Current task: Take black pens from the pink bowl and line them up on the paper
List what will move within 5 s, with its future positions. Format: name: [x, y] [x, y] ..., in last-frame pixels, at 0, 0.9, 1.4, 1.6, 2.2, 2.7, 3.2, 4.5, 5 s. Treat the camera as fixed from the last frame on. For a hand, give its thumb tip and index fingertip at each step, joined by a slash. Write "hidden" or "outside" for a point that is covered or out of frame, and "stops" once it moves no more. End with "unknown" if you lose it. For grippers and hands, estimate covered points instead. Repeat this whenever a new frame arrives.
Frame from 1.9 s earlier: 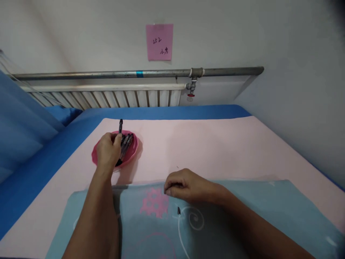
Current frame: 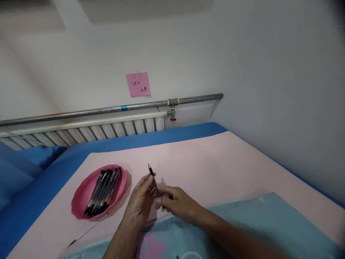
black pen with clear barrel: [156, 186] [153, 190] [155, 187] [154, 188] [153, 186] [153, 185] [155, 180] [146, 202] [143, 204]
clear pen cap with black clip: [169, 196] [171, 197] [173, 198] [171, 200] [173, 194] [175, 189] hidden [160, 194] [162, 191]
left hand: [153, 177]/[154, 177] [139, 173]/[139, 172] [136, 171]/[137, 169] [137, 171]/[137, 169] [137, 172]/[137, 170] [135, 171]/[135, 169] [136, 173]/[136, 169] [147, 176]/[144, 183] [145, 196]/[141, 200]
right hand: [159, 201]/[156, 203] [159, 201]/[161, 203] [162, 187]/[163, 193] [161, 191]/[160, 197] [160, 190]/[165, 193] [161, 192]/[165, 191] [164, 185]/[168, 188] [152, 197]/[152, 201] [154, 195]/[153, 192]

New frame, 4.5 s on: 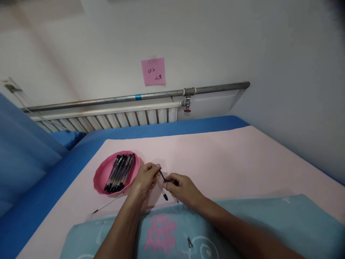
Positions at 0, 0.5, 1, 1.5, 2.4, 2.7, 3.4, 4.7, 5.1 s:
black pen with clear barrel: [161, 186] [157, 188] [155, 188] [148, 185] stops
clear pen cap with black clip: [174, 181] [174, 179] hidden hidden [169, 187] [172, 180] [166, 177] [152, 182] [154, 182]
thin black ink refill: [164, 180] [166, 180] [159, 183] [150, 180] hidden hidden [149, 184] stops
left hand: [162, 163]/[158, 170] [159, 181]/[155, 184] [158, 179]/[154, 181] [149, 177]/[145, 176] [162, 172]/[164, 178] [155, 170]/[157, 176] [145, 179]/[144, 182] [147, 179]/[145, 180] [146, 178]/[145, 179]
right hand: [166, 183]/[165, 186] [166, 181]/[165, 179] [165, 192]/[160, 190] [165, 193]/[159, 189] [167, 186]/[163, 188] [169, 186]/[163, 173] [172, 184]/[162, 173] [156, 183]/[150, 179] [158, 171]/[151, 164]

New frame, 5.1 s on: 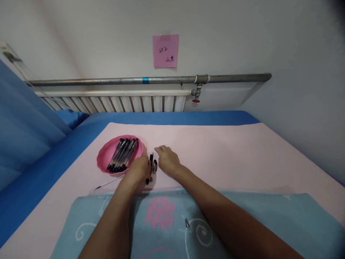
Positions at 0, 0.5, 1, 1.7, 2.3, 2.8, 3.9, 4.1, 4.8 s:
left hand: [149, 163]/[147, 163] [149, 162]/[147, 163] [148, 163]/[146, 163] [150, 163]/[148, 166] [147, 165]/[148, 167] [147, 166]/[148, 166] [148, 167]/[148, 166] [148, 168]/[148, 166] [122, 147]/[122, 148]
right hand: [161, 157]/[154, 150] [158, 157]/[153, 153] [158, 157]/[152, 154] [159, 166]/[158, 166] [163, 178]/[159, 175] [159, 181]/[155, 182] [156, 182]/[154, 184] [156, 182]/[155, 184] [164, 162]/[163, 163]

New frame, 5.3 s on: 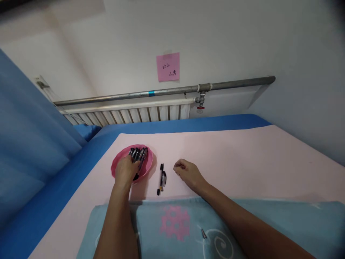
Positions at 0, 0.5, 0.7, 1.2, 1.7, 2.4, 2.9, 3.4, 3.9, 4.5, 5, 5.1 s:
clear pen cap with black clip: hidden hidden hidden [181, 156] [196, 160] [182, 178] [184, 178] [184, 178] [183, 179] [180, 168] [183, 180] [183, 180]
left hand: [138, 160]/[135, 161] [142, 159]/[137, 159] [141, 158]/[138, 160] [176, 162]/[176, 166] [177, 159]/[177, 162] [157, 148]/[159, 144] [157, 148]/[157, 148] [157, 149]/[157, 147] [158, 149]/[158, 147] [156, 148]/[155, 147] [153, 148]/[153, 146] [147, 146]/[148, 145]
right hand: [177, 168]/[175, 169] [175, 169]/[174, 170] [175, 170]/[174, 170] [184, 150]/[178, 153] [191, 152]/[190, 151] [174, 170]/[169, 173] [174, 170]/[171, 172] [174, 170]/[173, 173] [174, 171]/[169, 173] [171, 173]/[173, 172] [171, 173]/[172, 176] [172, 175]/[173, 176]

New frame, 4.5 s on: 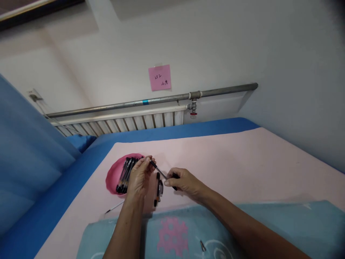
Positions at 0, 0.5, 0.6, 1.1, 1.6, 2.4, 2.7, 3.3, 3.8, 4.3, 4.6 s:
black pen with clear barrel: [163, 175] [163, 176] [164, 179] [166, 176] [172, 185] [163, 190] stops
clear pen cap with black clip: [175, 177] [178, 189] [178, 189] [181, 186] [175, 187] [167, 187] [169, 184] [174, 179] [174, 178] [172, 176] [178, 187]
thin black ink refill: hidden hidden hidden hidden [131, 163] [141, 169] [148, 180] [167, 184] [162, 189] stops
left hand: [150, 158]/[149, 156] [147, 157]/[147, 156] [141, 156]/[142, 155] [149, 159]/[150, 159] [120, 157]/[117, 160] [135, 157]/[133, 160] [145, 160]/[142, 162] [158, 164]/[157, 165] [156, 163]/[158, 165] [169, 165]/[176, 170] [159, 174]/[160, 175]
right hand: [166, 182]/[168, 181] [166, 183]/[167, 185] [167, 184]/[168, 186] [169, 180]/[170, 183] [173, 188]/[172, 187] [163, 190]/[164, 189] [165, 180]/[166, 184] [169, 183]/[170, 177] [169, 180]/[169, 179] [171, 178]/[164, 177] [178, 188]/[176, 192]

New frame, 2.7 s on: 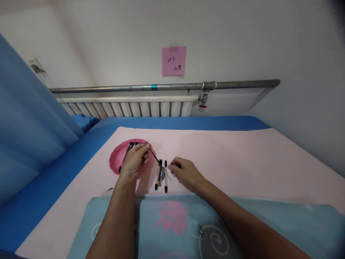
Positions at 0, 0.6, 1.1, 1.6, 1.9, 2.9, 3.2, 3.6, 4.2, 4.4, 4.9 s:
clear pen cap with black clip: [173, 171] [179, 167] [179, 166] [178, 164] [182, 174] [174, 173] stops
thin black ink refill: [160, 163] [174, 170] [169, 174] stops
left hand: [152, 145]/[148, 147] [164, 150]/[163, 152] [163, 150]/[163, 152] [176, 152]/[182, 158] [164, 161]/[165, 162] [161, 171]/[161, 172] [161, 169]/[161, 172] [160, 167]/[159, 170] [139, 153]/[142, 154] [140, 154]/[138, 155] unknown
right hand: [169, 167]/[170, 171] [172, 170]/[173, 165] [173, 167]/[173, 167] [175, 166]/[168, 164] [181, 176]/[178, 179] [180, 173]/[175, 168] [178, 172]/[173, 169] [173, 172]/[170, 171] [175, 166]/[171, 165] [176, 167]/[172, 167] [174, 162]/[171, 163]

